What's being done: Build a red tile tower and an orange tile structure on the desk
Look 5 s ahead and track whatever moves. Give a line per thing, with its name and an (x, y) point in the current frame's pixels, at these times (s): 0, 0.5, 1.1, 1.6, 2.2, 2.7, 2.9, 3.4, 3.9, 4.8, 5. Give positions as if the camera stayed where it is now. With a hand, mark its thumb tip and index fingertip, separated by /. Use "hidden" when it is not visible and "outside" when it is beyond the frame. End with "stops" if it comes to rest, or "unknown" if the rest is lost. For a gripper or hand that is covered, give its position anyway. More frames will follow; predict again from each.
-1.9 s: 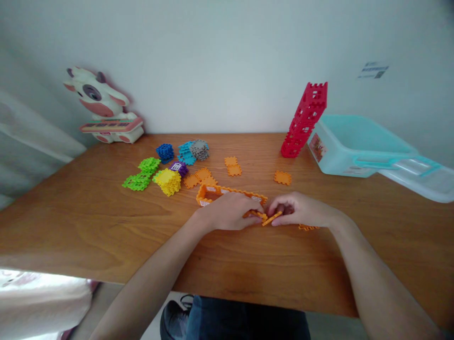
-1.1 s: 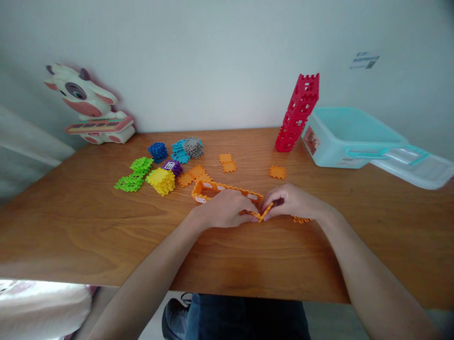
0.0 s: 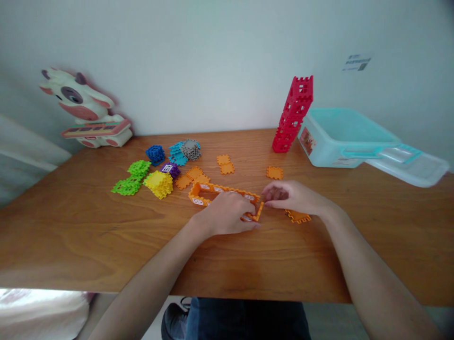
long orange tile structure: (224, 195) (224, 194) (234, 186) (228, 186) (224, 179) (222, 178) (222, 178) (225, 182) (238, 182) (250, 194) (249, 194)
left hand: (259, 225)/(247, 221) (260, 228)/(245, 219) (232, 220)/(235, 217) (230, 216)/(227, 219) (232, 207)/(225, 212) (232, 203)/(229, 207) (233, 203)/(229, 207) (227, 209)/(224, 189) (217, 179)/(211, 165) (223, 206)/(225, 182) (229, 211)/(231, 183)
right hand: (266, 204)/(263, 197) (266, 195)/(246, 194) (260, 206)/(246, 203) (240, 212)/(229, 204) (238, 210)/(226, 200) (238, 213)/(227, 194) (237, 213)/(227, 196) (235, 214)/(232, 199) (251, 200)/(251, 187) (258, 206)/(253, 191) (258, 208)/(252, 191)

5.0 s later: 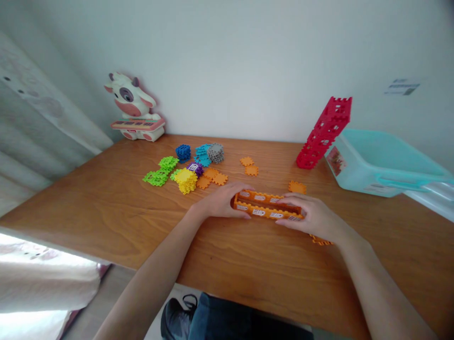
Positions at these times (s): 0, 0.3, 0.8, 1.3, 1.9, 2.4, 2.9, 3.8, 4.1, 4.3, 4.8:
long orange tile structure: (267, 205) (270, 207) (270, 207) (270, 207) (270, 207) (270, 207) (270, 207) (271, 208) (269, 210) (276, 211) (278, 211)
orange square tile: (297, 187) (297, 187) (297, 187) (297, 187) (297, 189) (303, 186) (313, 189) (314, 181) (271, 190) (250, 201) (244, 202)
orange square tile: (220, 178) (220, 178) (232, 182) (233, 184) (235, 185) (233, 177) (228, 176) (222, 182) stops
left hand: (249, 217)/(253, 190) (253, 206)/(252, 187) (234, 188)/(235, 181) (220, 182)/(224, 171) (235, 190)/(236, 181) (231, 180)/(231, 179) (225, 176)/(226, 172) (250, 214)/(249, 192) (253, 222)/(254, 197) (254, 223)/(257, 198) (254, 219)/(255, 202)
right hand: (278, 220)/(273, 202) (302, 189)/(296, 189) (302, 190)/(302, 187) (302, 191)/(302, 187) (297, 196)/(296, 188) (305, 189)/(304, 188) (319, 188)/(316, 179) (308, 184)/(316, 180) (276, 200)/(273, 188) (257, 210)/(251, 198) (253, 210)/(244, 202)

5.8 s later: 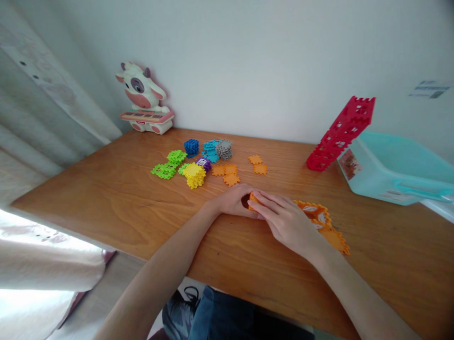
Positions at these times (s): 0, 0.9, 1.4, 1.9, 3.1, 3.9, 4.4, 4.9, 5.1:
long orange tile structure: (289, 210) (291, 210) (291, 210) (287, 212) (281, 204) (273, 200) (273, 203) (273, 212) (276, 216)
orange square tile: (254, 200) (256, 201) (258, 203) (262, 203) (253, 196) (244, 186) (243, 186) stops
orange square tile: (336, 240) (336, 240) (336, 240) (336, 240) (336, 240) (347, 208) (315, 196) (324, 205) (332, 205)
left hand: (262, 217)/(261, 204) (257, 201)/(263, 200) (259, 195)/(258, 204) (260, 195)/(255, 203) (263, 204)/(266, 194) (276, 212)/(278, 203) (276, 213)/(275, 209) (280, 214)/(272, 215) (285, 205)/(283, 201)
right hand: (266, 210)/(250, 201) (263, 210)/(252, 202) (265, 212)/(257, 207) (271, 214)/(266, 198) (316, 202)/(320, 201) (324, 206)/(335, 214) (311, 194)/(315, 188) (323, 195)/(323, 195) (307, 200)/(304, 197)

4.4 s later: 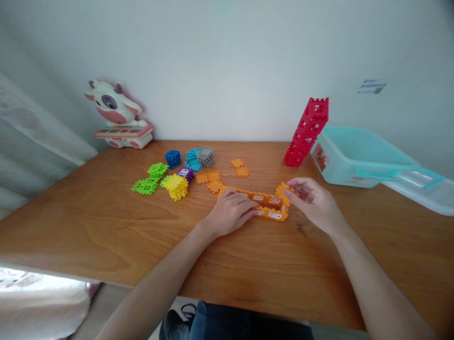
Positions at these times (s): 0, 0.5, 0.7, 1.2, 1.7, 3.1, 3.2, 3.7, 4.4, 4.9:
long orange tile structure: (255, 204) (255, 213) (258, 216) (256, 217) (253, 215) (251, 212) (251, 211) (250, 213) (250, 216) (250, 218)
orange square tile: (225, 192) (222, 194) (222, 195) (222, 196) (221, 197) (219, 200) (219, 199) (222, 201) (226, 204) hidden
orange square tile: (285, 193) (299, 199) stops
left hand: (257, 213)/(257, 209) (260, 214)/(255, 215) (264, 204)/(263, 201) (266, 210)/(257, 214) (264, 207)/(256, 212) (261, 205)/(258, 209) (261, 205)/(257, 209) (253, 192)/(250, 191) (244, 205)/(240, 204) (246, 207)/(246, 212)
right hand: (286, 190)/(289, 184) (299, 189)/(300, 189) (283, 197)/(282, 194) (274, 210)/(270, 211) (273, 206)/(269, 209) (260, 222)/(263, 227) (261, 223)/(263, 227) (293, 192)/(298, 193) (279, 194)/(277, 190) (258, 221)/(256, 209)

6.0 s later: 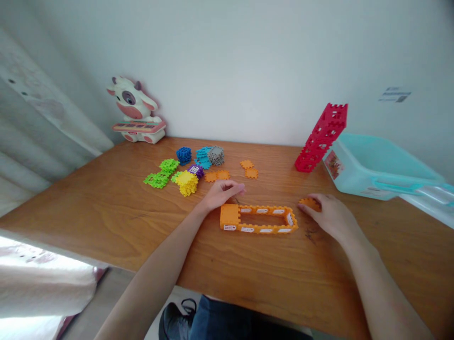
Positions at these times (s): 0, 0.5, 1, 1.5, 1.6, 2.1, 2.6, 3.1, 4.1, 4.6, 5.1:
orange square tile: (310, 204) (307, 205) (278, 212) (267, 215) (266, 215) (264, 213) (264, 213) (263, 212) (263, 211) (262, 215) (264, 217)
left hand: (246, 186)/(245, 194) (243, 184)/(244, 193) (255, 220)/(255, 206) (254, 230)/(257, 208) (257, 231)/(259, 208) (261, 224)/(265, 208) (259, 224)/(259, 210) (260, 224)/(254, 209) (259, 219)/(259, 205) (261, 230)/(253, 223) (256, 230)/(254, 228)
right hand: (300, 202)/(306, 198) (301, 205)/(306, 199) (278, 219)/(272, 206) (271, 222)/(263, 209) (270, 223)/(262, 209) (269, 223)/(260, 216) (270, 222)/(258, 215) (269, 221)/(258, 216) (267, 219)/(257, 214) (269, 221)/(258, 215) (265, 218)/(260, 217)

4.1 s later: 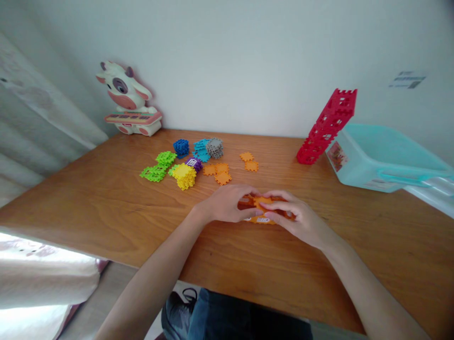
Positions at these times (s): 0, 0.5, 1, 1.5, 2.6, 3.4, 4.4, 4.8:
left hand: (259, 212)/(259, 198) (261, 223)/(253, 216) (256, 223)/(254, 221) (257, 225)/(256, 224) (267, 223)/(269, 202) (253, 201)/(254, 203) (231, 175)/(232, 174) (230, 177)/(232, 175)
right hand: (268, 212)/(257, 208) (270, 215)/(259, 209) (266, 211)/(260, 211) (267, 213)/(261, 210) (271, 210)/(269, 196) (266, 222)/(262, 197) (294, 183)/(291, 186) (269, 184)/(267, 182)

